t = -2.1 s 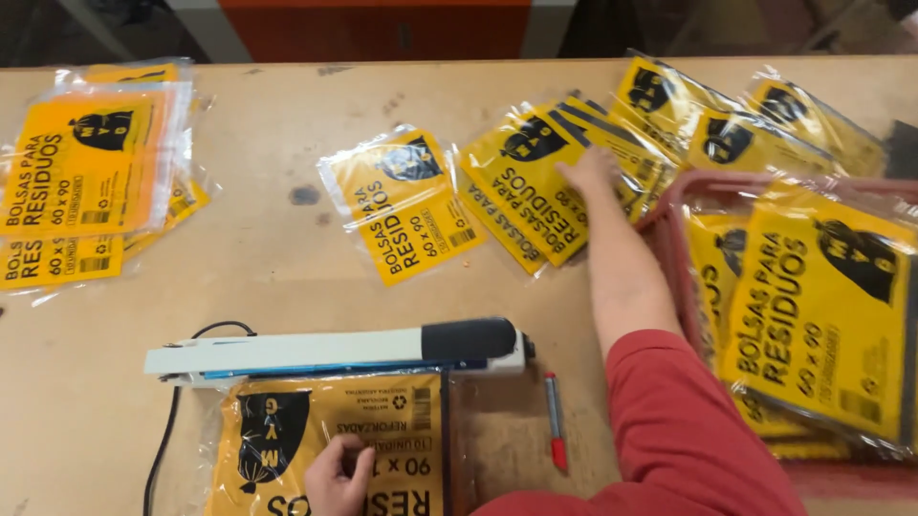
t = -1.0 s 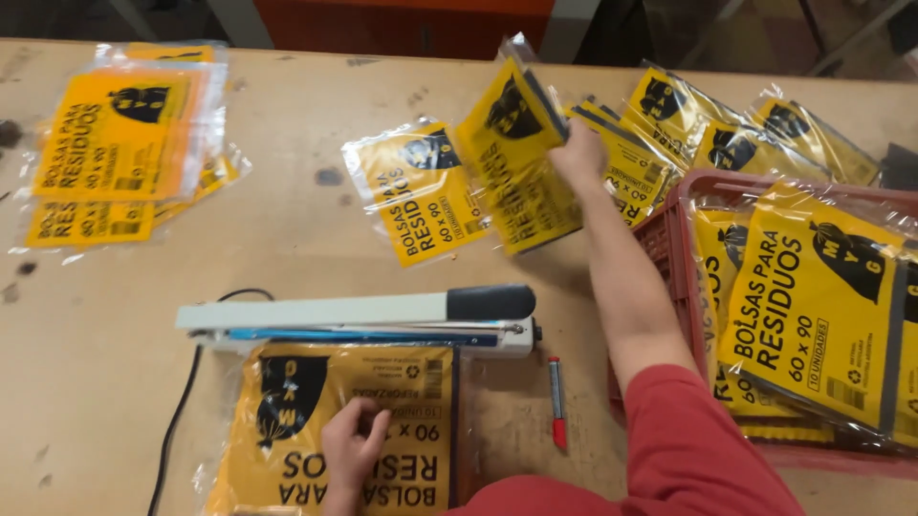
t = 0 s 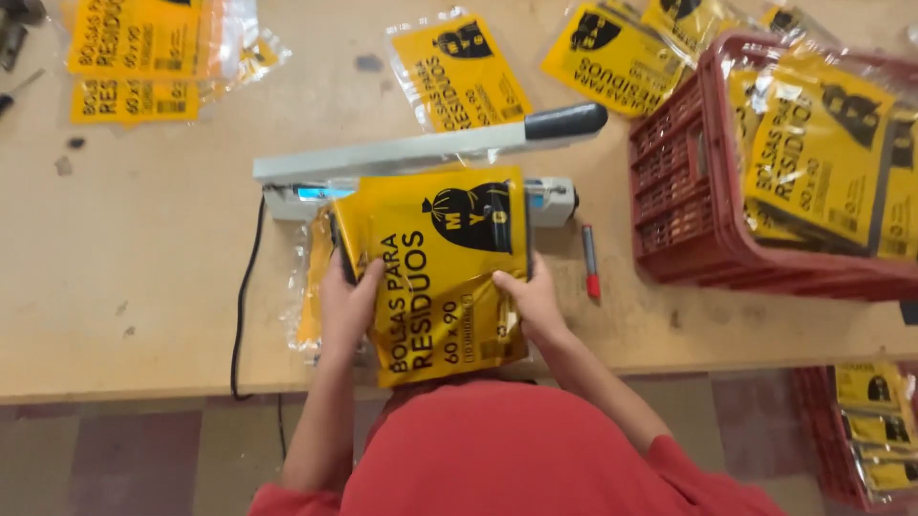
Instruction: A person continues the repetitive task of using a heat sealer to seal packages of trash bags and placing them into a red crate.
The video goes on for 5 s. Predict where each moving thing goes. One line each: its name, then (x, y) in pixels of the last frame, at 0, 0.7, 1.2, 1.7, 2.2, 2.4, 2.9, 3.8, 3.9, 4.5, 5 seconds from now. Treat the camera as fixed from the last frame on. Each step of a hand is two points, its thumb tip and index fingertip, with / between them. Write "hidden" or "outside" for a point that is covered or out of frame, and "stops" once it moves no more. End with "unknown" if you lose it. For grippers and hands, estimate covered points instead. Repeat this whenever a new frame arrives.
white heat sealer with black-tipped lever: (423, 161) (423, 161) (423, 161) (423, 161) (423, 161) (423, 161) (426, 183) (431, 203) (430, 196) (434, 195) (430, 182)
yellow trash bag package: (438, 272) (433, 310) (429, 305) (430, 293) (436, 291) (431, 292) (430, 294) (439, 304) (441, 297) (435, 293) (438, 282)
left hand: (387, 266)/(371, 258) (358, 259)/(347, 250) (356, 244)/(342, 236) (355, 224)/(351, 224) (402, 241)/(388, 232) (483, 281)/(453, 243) (473, 277)/(439, 231) (442, 266)/(410, 231) (420, 261)/(381, 233) (385, 261)/(376, 270) (423, 279)/(399, 283)
right hand: (485, 279)/(510, 249) (504, 224)/(504, 224) (487, 224)/(492, 226) (499, 214)/(503, 218) (506, 218)/(510, 225) (502, 216)/(510, 225) (438, 148)/(464, 154) (450, 172)/(468, 189) (450, 170)/(466, 184) (453, 169)/(468, 183) (458, 158)/(470, 176)

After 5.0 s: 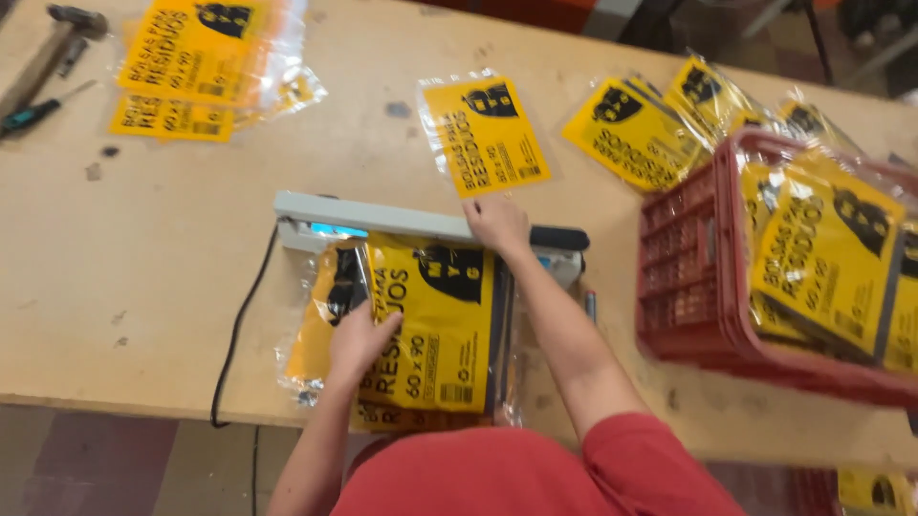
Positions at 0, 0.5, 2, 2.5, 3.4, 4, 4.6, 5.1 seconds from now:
white heat sealer with black-tipped lever: (430, 229) (431, 260) (431, 260) (431, 260) (390, 278) (396, 261) (390, 240) (393, 242)
yellow trash bag package: (430, 322) (435, 320) (895, 298) (866, 295) stops
yellow trash bag package: hidden hidden (385, 361) (409, 365) (414, 354) (414, 357) (410, 346) (408, 346)
left hand: (414, 320)/(390, 319) (411, 329)/(384, 311) (343, 321)/(338, 316) (339, 310)/(333, 313) (341, 289)/(341, 292) (339, 284)/(340, 294) (363, 292)/(349, 300) (366, 302)/(346, 307)
right hand: (465, 204)/(475, 223) (494, 295)/(502, 276) outside (484, 303)/(494, 295) (445, 254)/(462, 275) (423, 237)/(445, 246) (418, 225)/(452, 245) (421, 224)/(455, 243)

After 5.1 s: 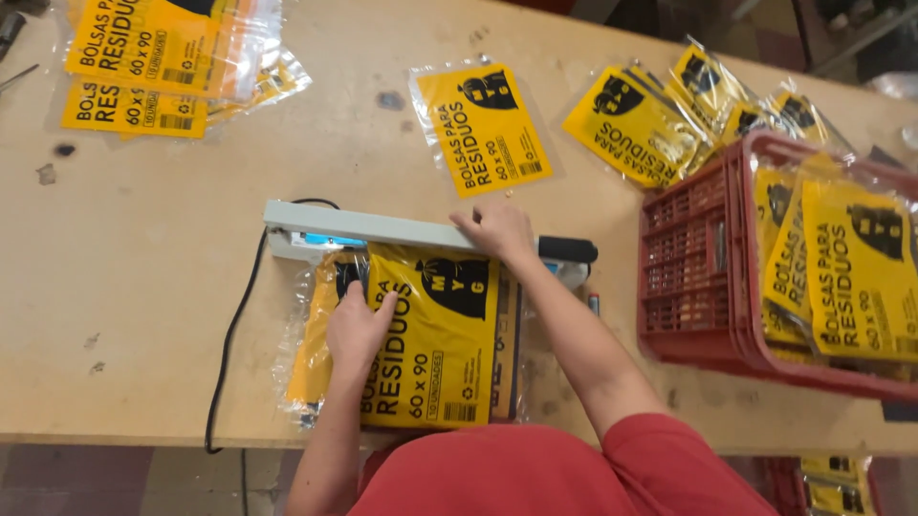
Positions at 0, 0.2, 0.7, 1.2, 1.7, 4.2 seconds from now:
white heat sealer with black-tipped lever: (429, 235) (433, 242) (449, 283) stops
yellow trash bag package: (430, 335) (430, 337) (428, 356) (708, 355) (870, 263) (870, 263)
left hand: (396, 295)/(372, 300) (397, 310)/(369, 311) (379, 343)/(372, 350) (483, 427)/(490, 418) (423, 351)/(414, 353) (535, 385)/(503, 327)
right hand: (448, 214)/(479, 232) (450, 209)/(483, 231) (506, 323)/(530, 296) (828, 412)/(859, 410) (784, 160)/(826, 126) (912, 134)/(871, 208)

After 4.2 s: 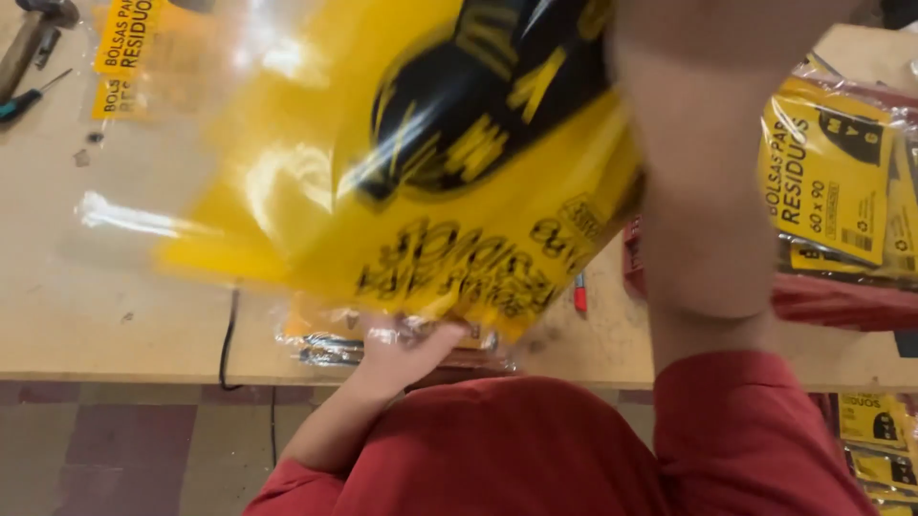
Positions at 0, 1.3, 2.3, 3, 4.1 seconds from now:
white heat sealer with black-tipped lever: (367, 229) (367, 229) (367, 229) (367, 229) (410, 187)
yellow trash bag package: (438, 158) (413, 306) (422, 302) (422, 297) (427, 292)
left hand: (458, 324)/(424, 270) (358, 263)/(352, 261) (353, 236)/(356, 233) (351, 234)/(347, 233) (344, 230)/(338, 229)
right hand: outside/(628, 66) (478, 235)/(498, 228) (479, 237)/(504, 235) (495, 225)/(504, 214) (429, 175)/(459, 193)

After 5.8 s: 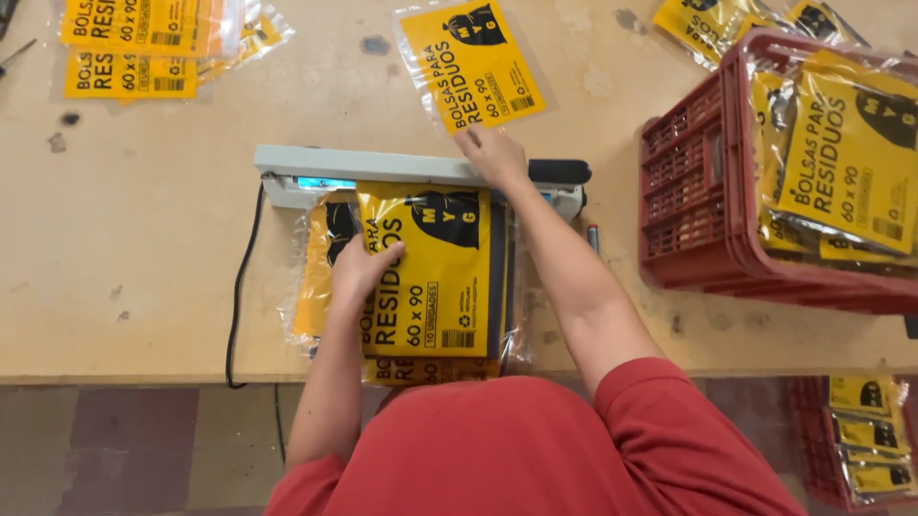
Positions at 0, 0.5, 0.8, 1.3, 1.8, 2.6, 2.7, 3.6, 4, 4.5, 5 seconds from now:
white heat sealer with black-tipped lever: (422, 171) (439, 207) (439, 207) (439, 207) (439, 207) (439, 207) (439, 207) (417, 199) (406, 187) (404, 187) (417, 221)
yellow trash bag package: (426, 271) (420, 277) (429, 275) (823, 200) (841, 198) stops
yellow trash bag package: hidden hidden hidden (429, 317) (441, 340) (433, 312) (434, 308) (424, 298) (418, 295) (416, 292) (420, 312)
left hand: (411, 249)/(378, 250) (380, 269)/(379, 264) (382, 294)/(366, 308) (388, 303)/(362, 290) (385, 294)/(366, 288) (360, 232)/(358, 232) (361, 228)/(359, 228) (346, 222)/(347, 228) (374, 261)/(362, 269) (389, 275)/(371, 285) (383, 286)/(372, 292)
right hand: (453, 133)/(462, 150) (489, 243)/(512, 208) (494, 296)/(504, 311) outside (504, 264)/(510, 259) (508, 229)/(520, 228) (505, 225)/(519, 224) (440, 174)/(469, 193) (431, 176)/(460, 193) (429, 175)/(458, 189) (444, 165)/(454, 171)

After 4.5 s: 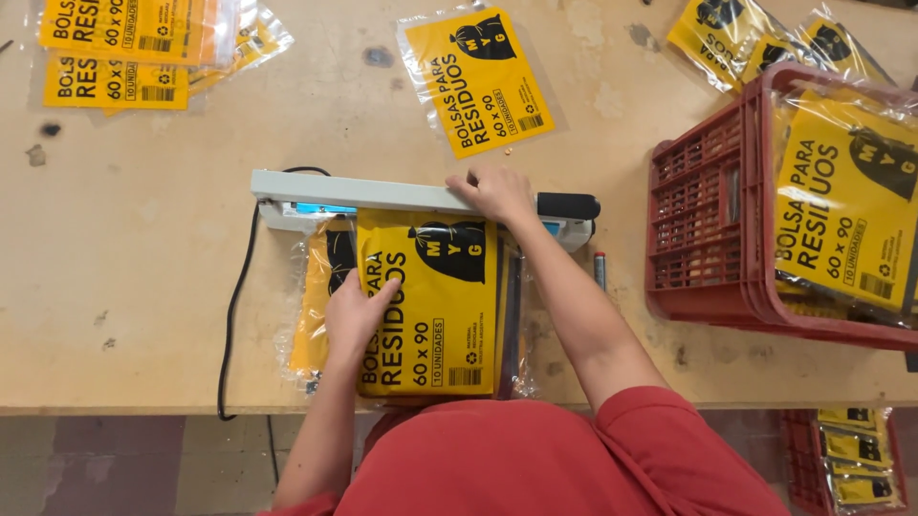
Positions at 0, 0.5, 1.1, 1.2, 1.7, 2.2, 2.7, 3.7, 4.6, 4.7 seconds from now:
white heat sealer with black-tipped lever: (425, 199) (440, 237) (458, 258) (458, 258) (458, 258) (458, 258) (458, 258) (431, 235) stops
yellow trash bag package: (429, 302) (430, 311) (468, 323) (526, 289) (878, 243) stops
yellow trash bag package: hidden hidden hidden (432, 387) (430, 345) (428, 355) (433, 331) (427, 323) (425, 327) (423, 330)
left hand: (401, 282)/(381, 292) (395, 293)/(382, 299) (407, 348)/(408, 351) (426, 348)/(428, 345) (375, 312)/(338, 292) (369, 298)/(367, 301) (364, 259)/(362, 262) (358, 249)/(358, 264) (402, 322)/(364, 310) (403, 324)/(369, 314)
right hand: (443, 181)/(470, 195) (461, 174)/(469, 179) (518, 334)/(527, 320) (583, 341)/(593, 328) (686, 277)/(708, 260) (485, 297)/(489, 303) (510, 253)/(517, 252) (443, 205)/(474, 219) (437, 203)/(463, 215) (436, 205)/(464, 218)

